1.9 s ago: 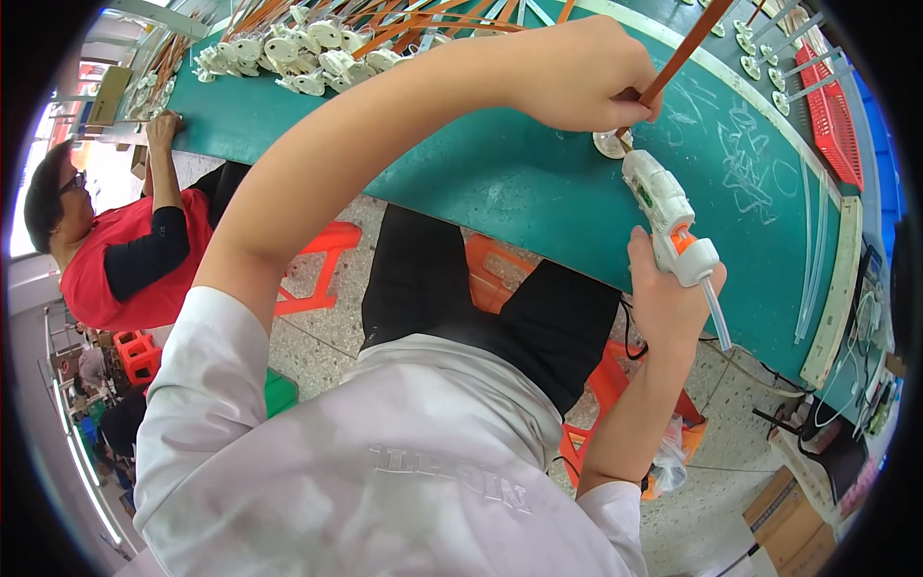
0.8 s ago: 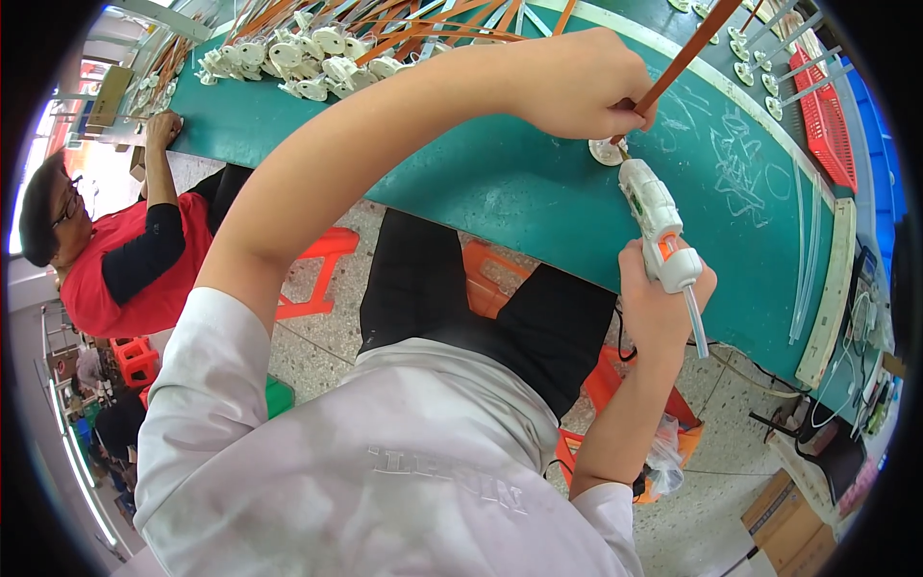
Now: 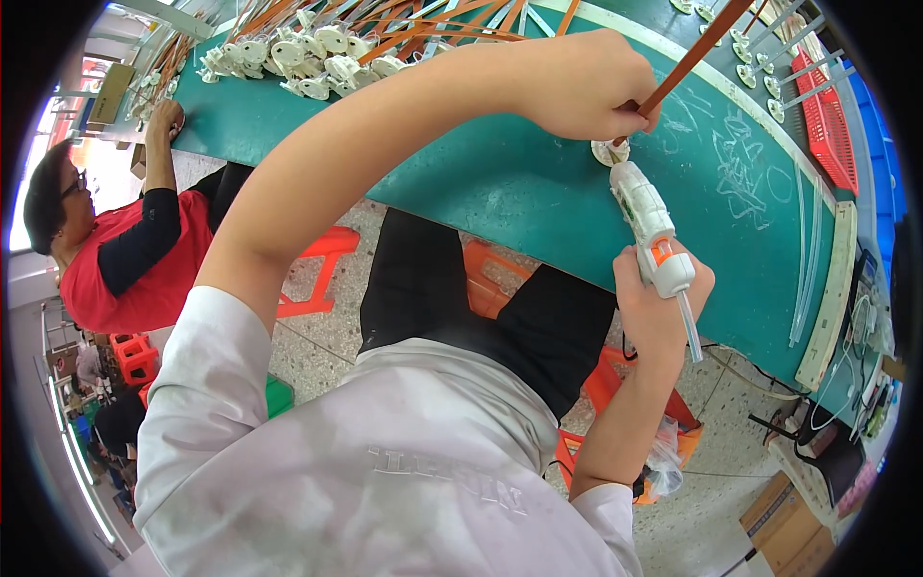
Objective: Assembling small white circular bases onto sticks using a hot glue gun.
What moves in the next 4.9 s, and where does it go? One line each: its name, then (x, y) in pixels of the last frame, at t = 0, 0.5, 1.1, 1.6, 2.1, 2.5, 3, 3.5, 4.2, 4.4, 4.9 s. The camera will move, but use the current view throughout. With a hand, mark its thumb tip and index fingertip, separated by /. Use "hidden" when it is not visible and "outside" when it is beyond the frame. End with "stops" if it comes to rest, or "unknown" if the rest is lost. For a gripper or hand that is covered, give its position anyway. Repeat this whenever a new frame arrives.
white hot glue gun: (649, 225) (656, 221) (649, 219) (651, 227) (747, 239) (727, 233) (727, 236) (725, 232) (712, 204) stops
orange-backed LED strip with round white base: (660, 92) (656, 89) (661, 91) (661, 92) outside outside outside stops
left hand: (635, 122)/(632, 125) (633, 119)/(632, 122) (633, 122)/(633, 125) (633, 122)/(635, 125) (677, 8)/(673, 13) (703, 8)/(693, 7) outside outside (517, 217)/(499, 210) (480, 184)/(466, 191) (485, 206)/(467, 212)
right hand: (628, 247)/(640, 256) (632, 244)/(644, 253) (631, 242)/(638, 250) (635, 254)/(643, 257) (727, 253)/(729, 270) (707, 249)/(728, 252) (705, 250)/(727, 255) (703, 247)/(726, 253) (736, 131)/(747, 125) (706, 50)/(716, 38) (691, 39)/(701, 36)

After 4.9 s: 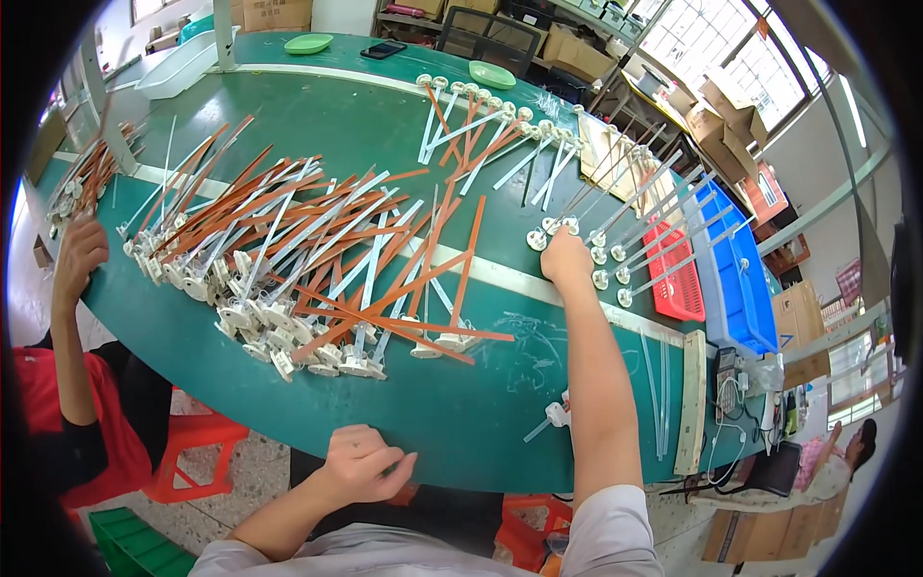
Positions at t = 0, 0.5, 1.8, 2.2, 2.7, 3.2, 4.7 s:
orange-backed LED strip with round white base: hidden hidden hidden (200, 294) (297, 387) (516, 364) (555, 396)
left hand: (407, 452)/(397, 460) (406, 442)/(396, 450) (218, 305)/(206, 283) (205, 305)/(200, 286) (311, 424)/(323, 405) (464, 434)/(485, 413) (502, 435)/(523, 409)
right hand: (556, 248)/(563, 240) (576, 299)/(580, 295) (575, 430)/(598, 411) (560, 429)/(585, 410) (566, 444)/(600, 430) (494, 428)/(500, 419) (499, 421)/(509, 409)

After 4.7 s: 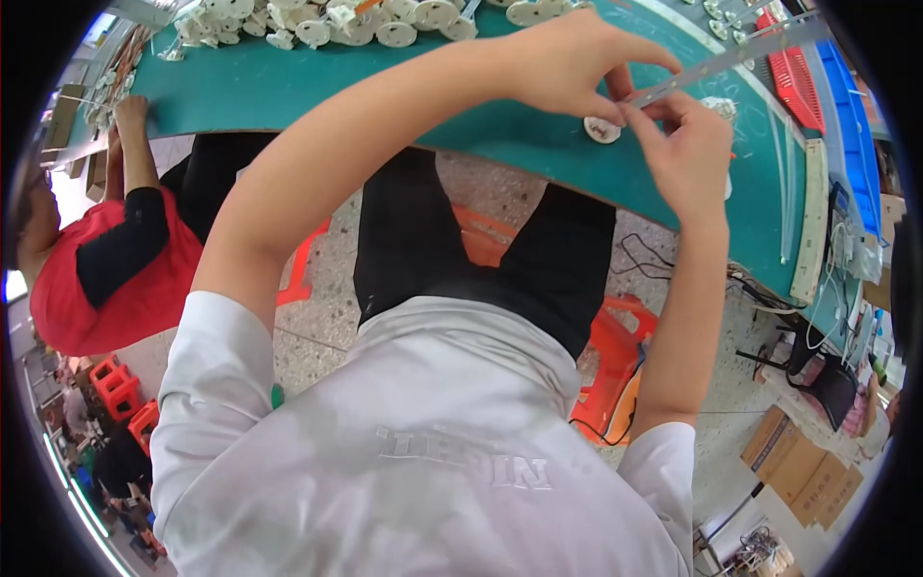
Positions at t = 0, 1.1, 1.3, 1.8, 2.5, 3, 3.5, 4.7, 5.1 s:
white hot glue gun: (720, 111) (720, 111) (720, 111) (720, 111) (758, 227) (620, 211) (597, 191) stops
orange-backed LED strip with round white base: (692, 75) (674, 91) (672, 89) (677, 97) (682, 80) (677, 86) stops
left hand: (631, 109)/(654, 85) (636, 103)/(637, 88) (637, 103)/(639, 89) (632, 110)/(630, 100) stops
right hand: (623, 106)/(634, 100) (613, 156)/(614, 129) (606, 160)/(604, 130) (706, 168)/(737, 142) (734, 260)/(744, 215) (598, 239)/(604, 218) (587, 220)/(597, 211) (572, 240)/(593, 220) (572, 237)/(594, 221)

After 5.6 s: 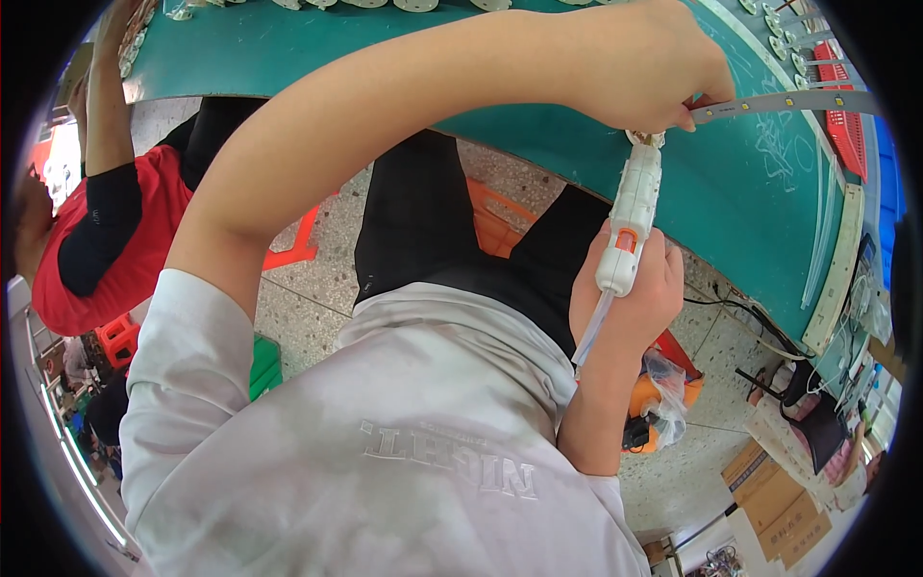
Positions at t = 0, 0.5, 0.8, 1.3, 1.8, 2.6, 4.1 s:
right hand: (595, 249)/(621, 247) (600, 240)/(625, 229) (610, 234)/(628, 235) (609, 228)/(623, 234) (604, 224)/(620, 235) (600, 240)/(619, 240) (609, 227)/(623, 248)

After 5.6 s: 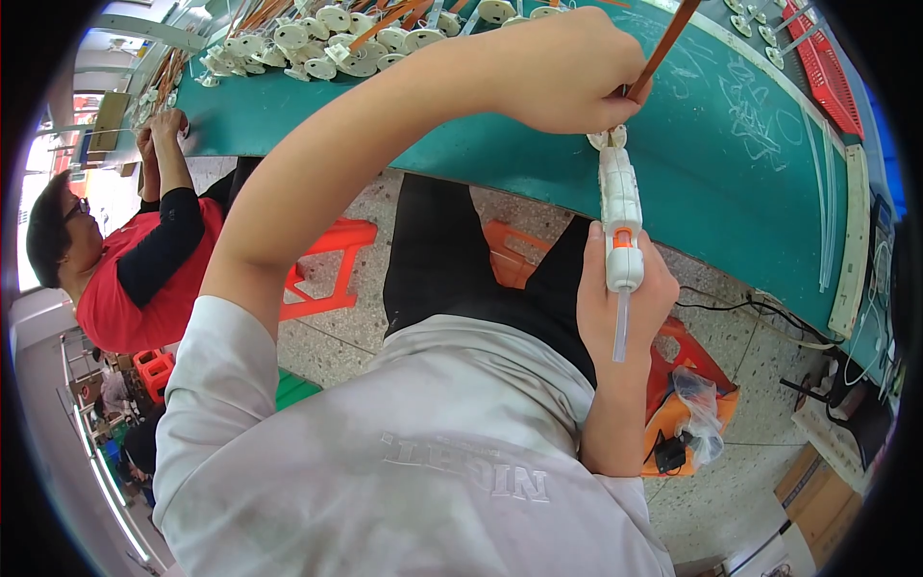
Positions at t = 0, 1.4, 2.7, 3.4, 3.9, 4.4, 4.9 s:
white hot glue gun: (620, 219) (630, 224) (693, 182) (739, 179) (745, 178) (753, 179) (756, 177)
orange-backed LED strip with round white base: (652, 66) (654, 63) outside outside outside stops
left hand: (624, 105)/(606, 102) (622, 109)/(609, 106) outside/(661, 4) outside outside outside (317, 4)/(307, 10)
right hand: (593, 227)/(608, 245) (600, 235)/(612, 238) (687, 208)/(701, 213) (726, 204)/(743, 200) (730, 188)/(745, 195) (740, 182)/(754, 190) (741, 180)/(756, 191)

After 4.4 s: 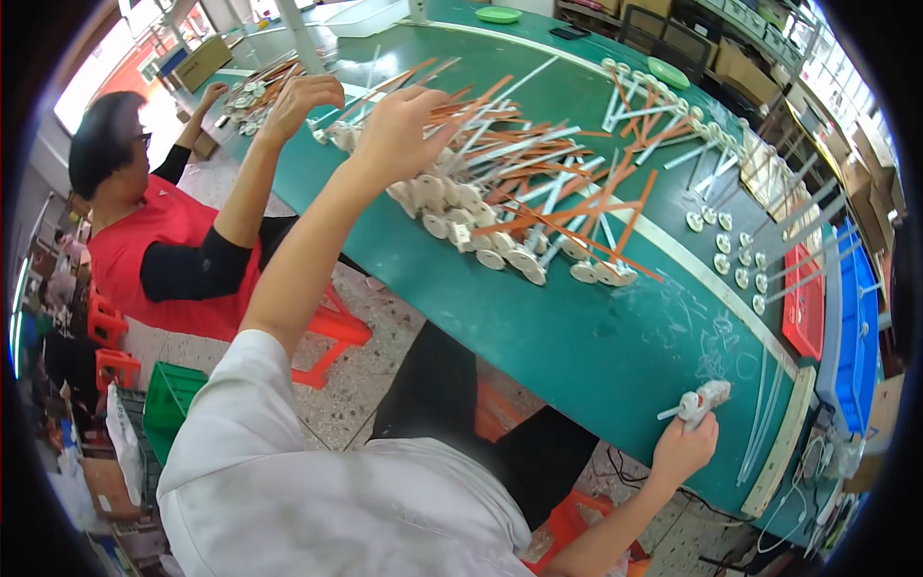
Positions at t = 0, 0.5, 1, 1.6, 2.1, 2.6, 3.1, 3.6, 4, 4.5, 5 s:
white hot glue gun: (701, 404) (704, 402) (701, 401) (700, 396) (700, 399) (664, 402) (661, 397) (659, 396) (656, 397) (654, 403) (684, 389)
orange-backed LED strip with round white base: hidden (450, 129) (468, 94) (668, 234) (695, 298) (701, 314) (699, 316) (699, 316) (699, 315) (695, 305) (699, 306)
left hand: (452, 128)/(450, 109) (451, 149)/(438, 146) (449, 121)/(441, 120) (666, 245)/(664, 237) (678, 318)/(683, 306) (676, 328)/(684, 318) (679, 327)/(684, 315) (679, 327)/(685, 318) (679, 328)/(683, 318) stops
right hand: (689, 406)/(699, 411) (691, 404)/(702, 412) (690, 404)/(701, 410) (684, 405)/(699, 407) (681, 412)/(698, 409) (648, 411)/(647, 399) (638, 410)/(637, 402) (633, 409)/(633, 405) (629, 409)/(629, 406) (636, 411)/(638, 414) (684, 402)/(710, 391)

